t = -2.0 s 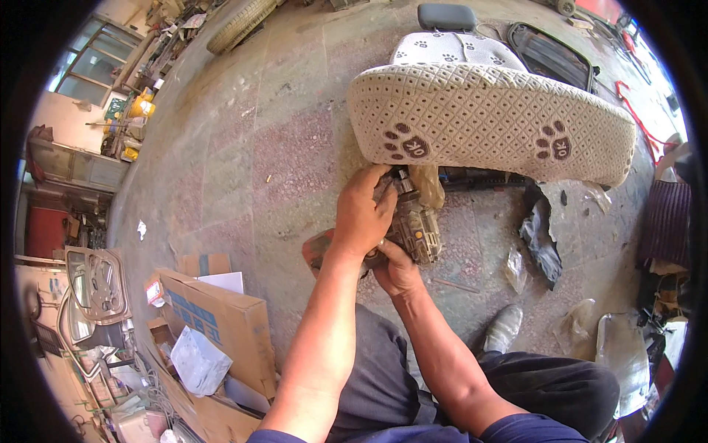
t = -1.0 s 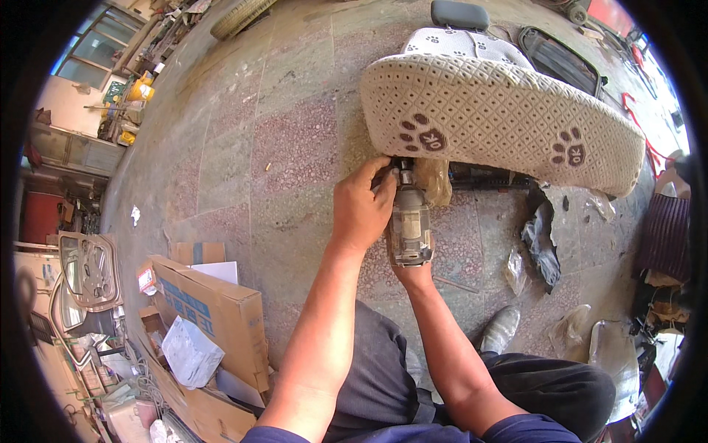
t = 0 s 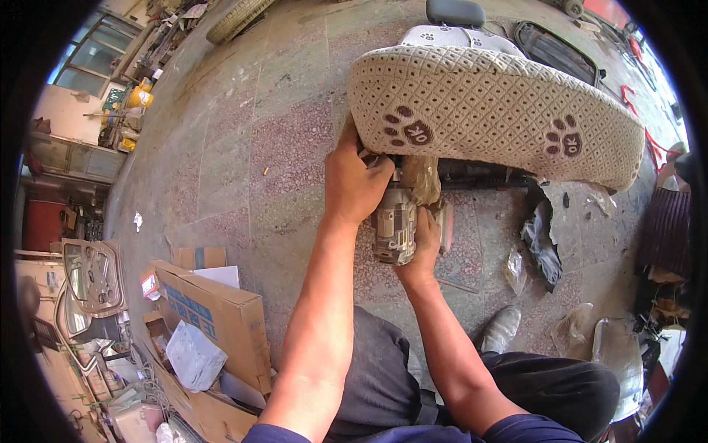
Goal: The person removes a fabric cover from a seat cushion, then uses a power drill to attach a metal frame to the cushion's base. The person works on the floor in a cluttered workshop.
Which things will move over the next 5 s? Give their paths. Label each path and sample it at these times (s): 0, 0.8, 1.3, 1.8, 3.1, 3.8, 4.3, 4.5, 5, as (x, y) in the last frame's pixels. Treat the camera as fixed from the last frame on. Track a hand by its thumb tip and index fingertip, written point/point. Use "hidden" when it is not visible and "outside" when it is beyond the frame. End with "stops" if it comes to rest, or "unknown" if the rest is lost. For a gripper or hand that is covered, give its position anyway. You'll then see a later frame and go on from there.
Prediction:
car seat with paw-print cover: (490, 104) (485, 104) (488, 106) (496, 109) (477, 117) (528, 70) (541, 39) (540, 16) outside
cordless impact driver with red battery: (398, 225) (399, 218) (402, 215) (407, 233) (481, 304) stops
left hand: (383, 157)/(364, 109) (377, 153)/(364, 109) (376, 153)/(366, 116) (387, 154)/(361, 115) (381, 147)/(370, 132) (374, 156)/(360, 130) (322, 55)/(293, 2) unknown
right hand: (392, 227)/(407, 208) (397, 222)/(412, 194) (409, 223)/(414, 198) (404, 236)/(403, 225) (620, 187)/(642, 175) unknown

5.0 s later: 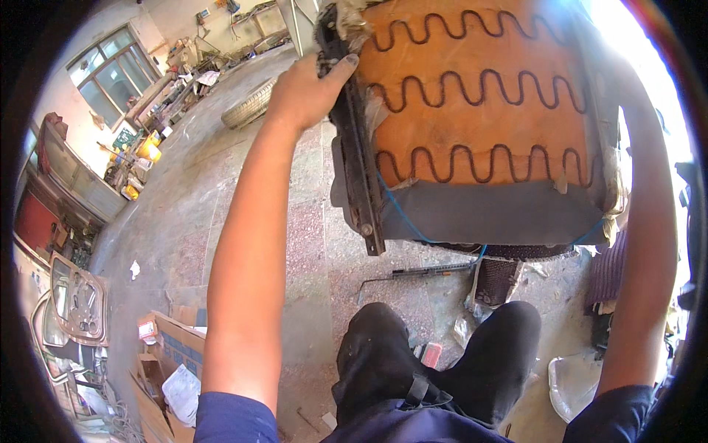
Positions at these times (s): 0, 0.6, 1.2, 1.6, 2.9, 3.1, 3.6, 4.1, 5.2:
car seat with paw-print cover: (470, 122) (491, 117) (501, 152) (520, 162) (506, 117) (475, 102) (415, 120) (389, 181) (318, 237)
left hand: (350, 62)/(325, 65) (382, 79)/(359, 4) (420, 33)/outside outside (460, 73)/(483, 56) (471, 223)/(481, 179) (434, 238)/(413, 210) (445, 278)/(406, 257) (347, 260)/(317, 249)
right hand: (605, 105)/(609, 101) (617, 133)/(620, 127) (617, 131)/(620, 126) (620, 114)/(623, 112) (536, 50)/(534, 26) (489, 38)/(478, 15) (486, 84)/(489, 53) (497, 226)/(482, 210) (361, 196)/(360, 198)

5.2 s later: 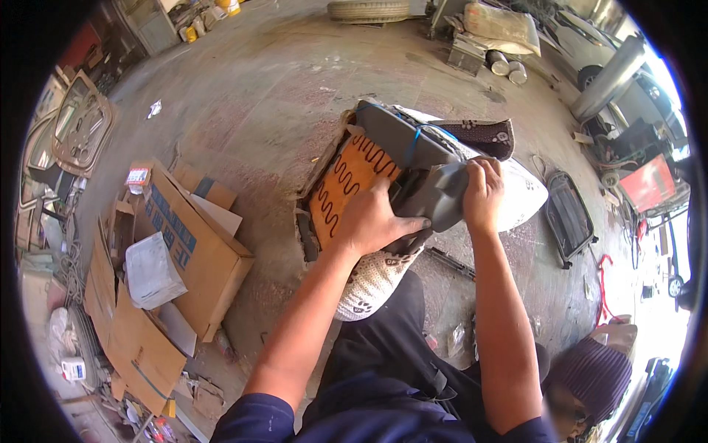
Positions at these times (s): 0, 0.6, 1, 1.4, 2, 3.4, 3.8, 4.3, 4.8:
car seat with paw-print cover: (404, 177) (396, 174) (385, 179) (403, 184) (446, 190) (418, 176) (453, 187) (402, 179) (387, 190)
left hand: (425, 223)/(395, 190) (428, 226)/(399, 199) (427, 242)/(401, 207) (431, 232)/(401, 204) (401, 206)/(389, 187) (346, 190)/(331, 162) (411, 225)/(393, 198) (445, 229)/(419, 199) (445, 254)/(422, 222)
right hand: (473, 167)/(467, 167) (480, 171)/(474, 170) (486, 184)/(478, 185) (478, 179)/(475, 166) (510, 322)/(508, 321) (513, 325)/(516, 320) (544, 285)/(546, 280) (446, 180)/(441, 172) (446, 213)/(443, 206)

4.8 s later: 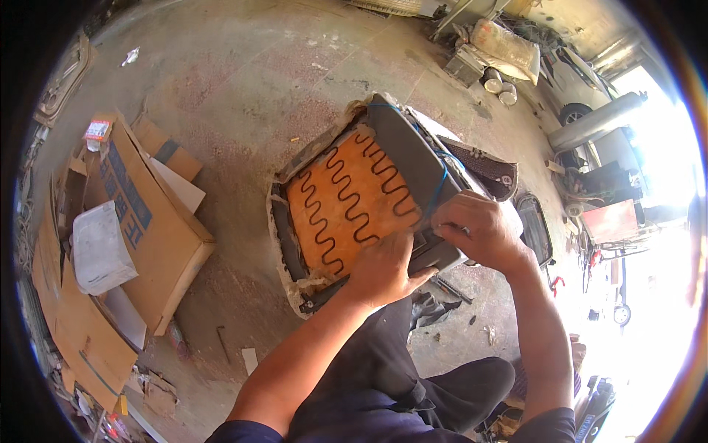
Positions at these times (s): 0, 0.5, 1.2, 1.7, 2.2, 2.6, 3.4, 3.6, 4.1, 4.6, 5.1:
car seat with paw-print cover: (382, 194) (370, 194) stops
left hand: (430, 269)/(412, 233) (428, 269)/(410, 231) (428, 267)/(410, 234) (432, 268)/(411, 231) (431, 264)/(412, 233) (422, 254)/(411, 237) (429, 275)/(409, 237) stops

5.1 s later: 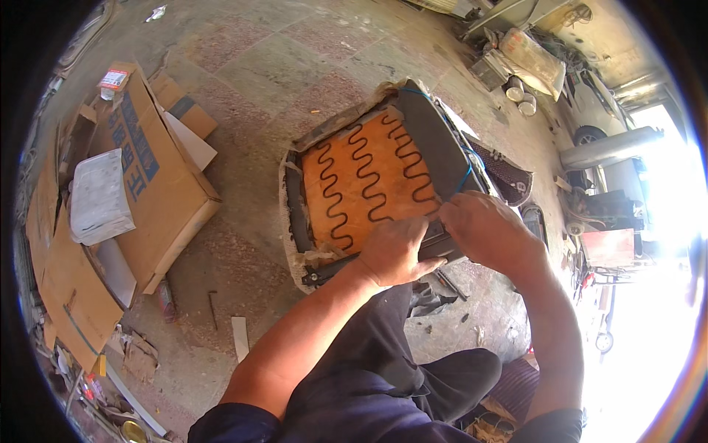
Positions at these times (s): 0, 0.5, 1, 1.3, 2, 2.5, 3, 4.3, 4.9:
car seat with paw-print cover: (389, 177) (390, 178) (389, 178) (390, 178) (390, 177) (390, 177) (389, 177) (418, 187) (455, 222)
left hand: (440, 261)/(427, 226) (440, 262)/(427, 222) (441, 261)/(428, 223) (441, 262)/(427, 226) (440, 260)/(427, 225) (439, 261)/(426, 225) (438, 260)/(426, 224) (432, 258)/(424, 220) (425, 271)/(420, 238)
right hand: (457, 223)/(452, 217) (454, 222)/(452, 218) (453, 224)/(451, 218) (455, 225)/(455, 220) (453, 223)/(452, 218) (452, 224)/(450, 217) (453, 224)/(451, 217) (484, 253)/(485, 255) (365, 329)/(386, 336)

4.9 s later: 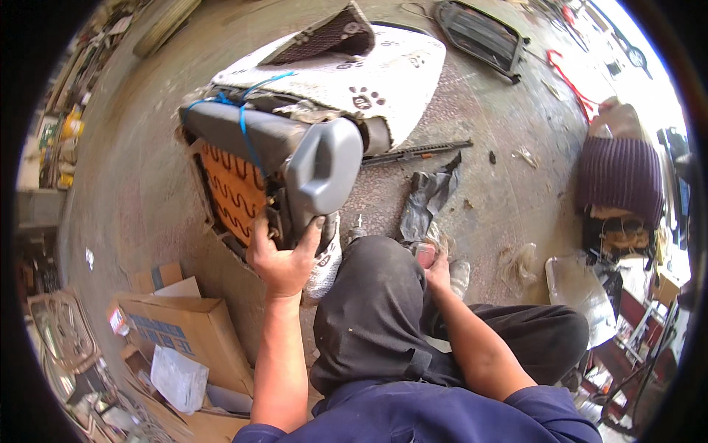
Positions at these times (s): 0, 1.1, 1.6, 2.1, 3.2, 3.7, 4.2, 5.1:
cordless impact driver with red battery: (420, 254) (517, 227) (419, 275) (369, 239) (336, 231) (338, 228) (333, 229) (434, 238)
left hand: (321, 220)/(278, 206) (365, 236)/(337, 214) (399, 188)/(371, 163) (366, 183)/(363, 171) (352, 268)/(319, 201) (353, 258)/(324, 197) (291, 259)/(320, 193) (368, 203)/(339, 176)
right hand: (411, 264)/(439, 248) (493, 250)/(503, 240) (397, 286)/(409, 259) (368, 264)/(389, 235) (344, 261)/(364, 252) (344, 258)/(365, 251) (338, 264)/(361, 248) (417, 260)/(437, 251)

